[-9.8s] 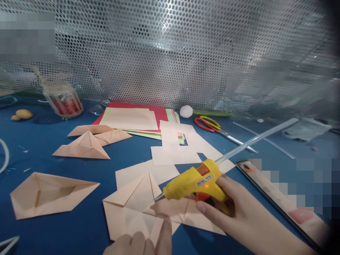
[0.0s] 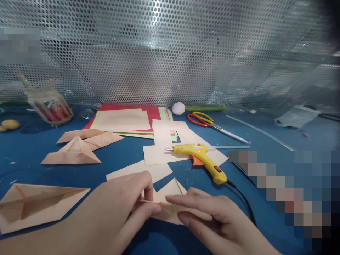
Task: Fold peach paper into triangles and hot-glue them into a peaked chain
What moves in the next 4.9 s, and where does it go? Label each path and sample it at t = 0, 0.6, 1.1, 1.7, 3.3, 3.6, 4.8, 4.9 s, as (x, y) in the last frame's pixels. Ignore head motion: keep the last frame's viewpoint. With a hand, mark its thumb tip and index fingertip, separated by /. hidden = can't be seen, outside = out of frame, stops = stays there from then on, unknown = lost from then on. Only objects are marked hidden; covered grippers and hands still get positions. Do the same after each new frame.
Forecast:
folded peach paper triangle: (171, 200) (173, 204) (176, 208) (175, 207) (178, 191) (176, 192) (191, 211) (192, 218)
folded peach paper triangle: hidden hidden hidden (150, 192) (147, 186) (139, 203) (160, 229) (163, 239)
right hand: (185, 211)/(162, 204) (184, 220)/(162, 217) (180, 231)/(163, 235) (179, 225)/(171, 239) (175, 230)/(167, 212) (179, 227)/(161, 217) (211, 165)/(207, 161) (212, 166)/(207, 158)

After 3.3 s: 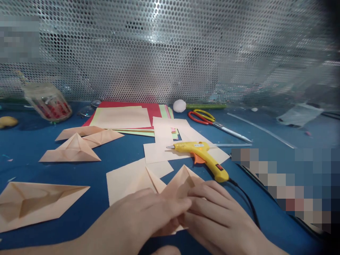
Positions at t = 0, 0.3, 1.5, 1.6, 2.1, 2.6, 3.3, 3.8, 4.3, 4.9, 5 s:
folded peach paper triangle: (180, 190) (177, 191) (193, 210) (194, 218) (196, 216) (196, 216) (191, 205) (173, 182) (172, 183) (171, 180) (171, 180)
folded peach paper triangle: (148, 184) (140, 202) (161, 228) (164, 238) (170, 244) (170, 246) (156, 227) (146, 213) stops
yellow hot glue gun: (199, 152) (199, 152) (200, 152) (200, 151) (205, 146) (206, 146) (228, 139) (226, 177) (248, 202) (212, 198) (211, 198)
left hand: (172, 210)/(167, 166) (156, 191)/(125, 126) (159, 209)/(171, 206) (158, 217)/(172, 210) (159, 232)/(179, 217) (162, 239)/(177, 220) (155, 199)/(179, 191) (152, 183)/(165, 181) (152, 189)/(163, 176) (154, 184)/(164, 167) (155, 186)/(166, 170)
right hand: (177, 229)/(168, 210) (181, 226)/(163, 215) (213, 163)/(208, 159) (214, 164)/(208, 156) (215, 159)/(213, 150) (216, 160)/(213, 157) (221, 154)/(237, 161) (222, 182)/(229, 191) (211, 188)/(225, 191) (204, 196)/(210, 192) (204, 196)/(208, 192)

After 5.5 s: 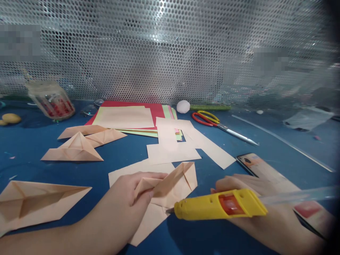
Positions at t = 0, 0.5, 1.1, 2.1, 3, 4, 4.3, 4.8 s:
yellow hot glue gun: (221, 205) (223, 205) (220, 211) (222, 212) (219, 202) stops
left hand: (159, 192)/(173, 184) (156, 189)/(173, 179) stops
right hand: (213, 202)/(216, 197) (211, 191)/(219, 198) (212, 192)/(215, 201) (211, 198)/(220, 206) (210, 198)/(219, 197) (209, 198)/(217, 200) (214, 193)/(223, 199) (212, 193)/(221, 198)

